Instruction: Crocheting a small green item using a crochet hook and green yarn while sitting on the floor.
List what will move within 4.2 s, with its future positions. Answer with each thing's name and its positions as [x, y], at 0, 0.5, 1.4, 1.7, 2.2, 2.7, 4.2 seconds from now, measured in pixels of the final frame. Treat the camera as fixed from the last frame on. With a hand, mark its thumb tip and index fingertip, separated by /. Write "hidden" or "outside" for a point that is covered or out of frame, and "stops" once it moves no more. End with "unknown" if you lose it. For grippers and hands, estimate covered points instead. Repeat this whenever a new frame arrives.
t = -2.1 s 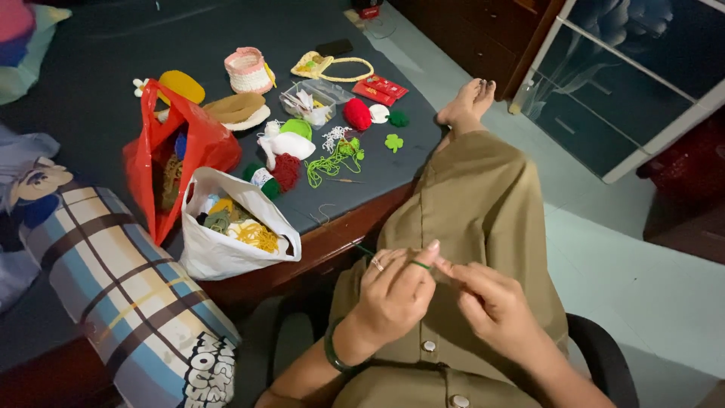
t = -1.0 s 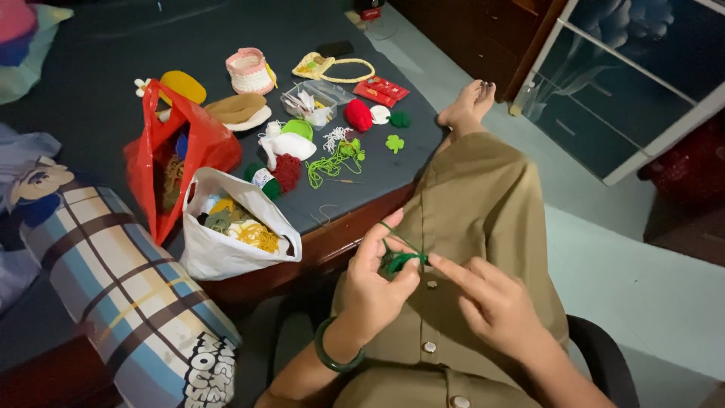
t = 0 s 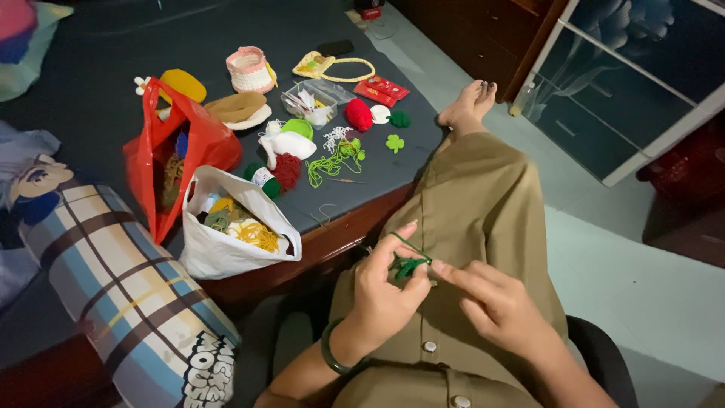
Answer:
yellow-handled crochet hook: [432, 263] [432, 264] hidden hidden [449, 264] [429, 260] [459, 274]
small dark green crochet piece: [409, 267] [409, 268] [416, 259] [418, 256] [429, 261] [404, 260] [427, 265]
left hand: [421, 270]/[413, 226] [422, 270]/[415, 231] [427, 263]/[436, 241] [423, 252]/[419, 232] [434, 267]/[414, 225] [416, 269]/[404, 218] [428, 279]/[433, 234]
right hand: [468, 297]/[440, 267] [474, 299]/[441, 270] [467, 294]/[446, 267] [464, 287]/[442, 257] [456, 276]/[449, 262] [465, 290]/[438, 258] [467, 282]/[445, 262]

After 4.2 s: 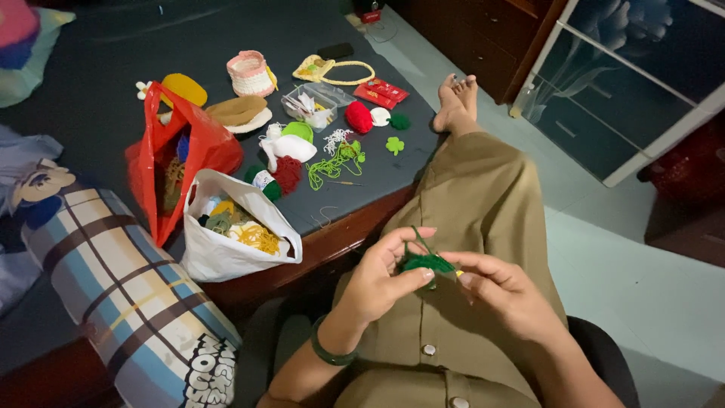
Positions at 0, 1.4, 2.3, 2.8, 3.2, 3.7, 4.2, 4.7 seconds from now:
yellow-handled crochet hook: [458, 273] hidden [450, 267] [457, 280] [456, 280] [445, 266] [455, 267] [451, 271]
left hand: [427, 277]/[432, 233] [428, 259]/[423, 244] [413, 262]/[408, 220] [422, 275]/[427, 226] [426, 276]/[429, 229] [428, 264]/[418, 222] [414, 268]/[415, 221] [413, 271]/[417, 223]
right hand: [466, 281]/[444, 261] [461, 286]/[445, 257] [469, 288]/[437, 256] [469, 289]/[439, 266] [466, 290]/[440, 272] [453, 272]/[449, 248] [455, 280]/[471, 245] [459, 287]/[452, 273]

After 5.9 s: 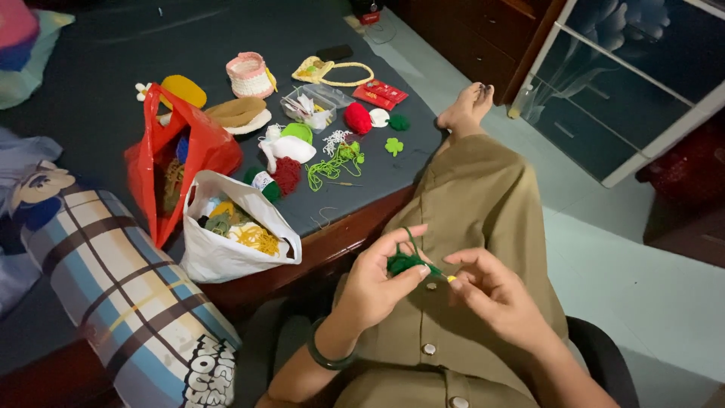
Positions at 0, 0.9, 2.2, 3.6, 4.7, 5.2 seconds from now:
small dark green crochet piece: [408, 264] [423, 268] [408, 272] [415, 277] [407, 270] [410, 270]
left hand: [422, 274]/[423, 229] [426, 272]/[423, 226] [416, 276]/[413, 224] [420, 279]/[439, 238] [414, 278]/[421, 234] [419, 278]/[430, 239]
right hand: [460, 287]/[447, 261] [453, 282]/[459, 245] [461, 282]/[480, 247] [452, 281]/[438, 270] [463, 290]/[476, 246] [459, 291]/[438, 260]

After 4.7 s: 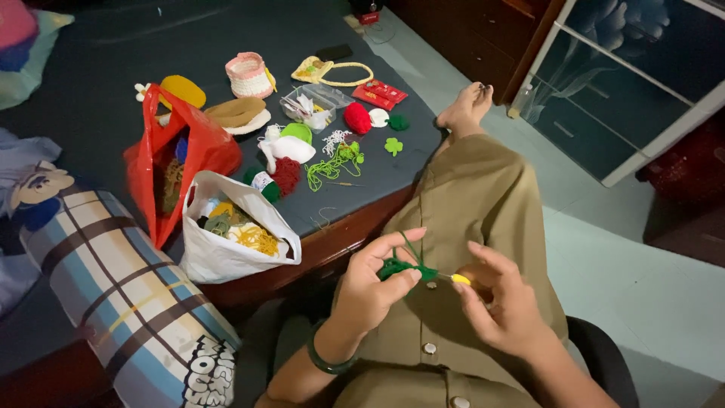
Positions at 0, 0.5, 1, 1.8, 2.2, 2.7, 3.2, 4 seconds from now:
left hand: [413, 278]/[420, 234] [419, 278]/[429, 239] [420, 278]/[437, 243] [415, 272]/[417, 233] [409, 273]/[418, 237] [413, 276]/[427, 241] [421, 279]/[415, 278] [418, 270]/[422, 261]
right hand: [462, 290]/[475, 246] [459, 291]/[437, 260] [455, 287]/[434, 271] [454, 280]/[474, 250] [455, 285]/[472, 252] [455, 292]/[443, 254] [457, 293]/[433, 268] [457, 280]/[476, 249]

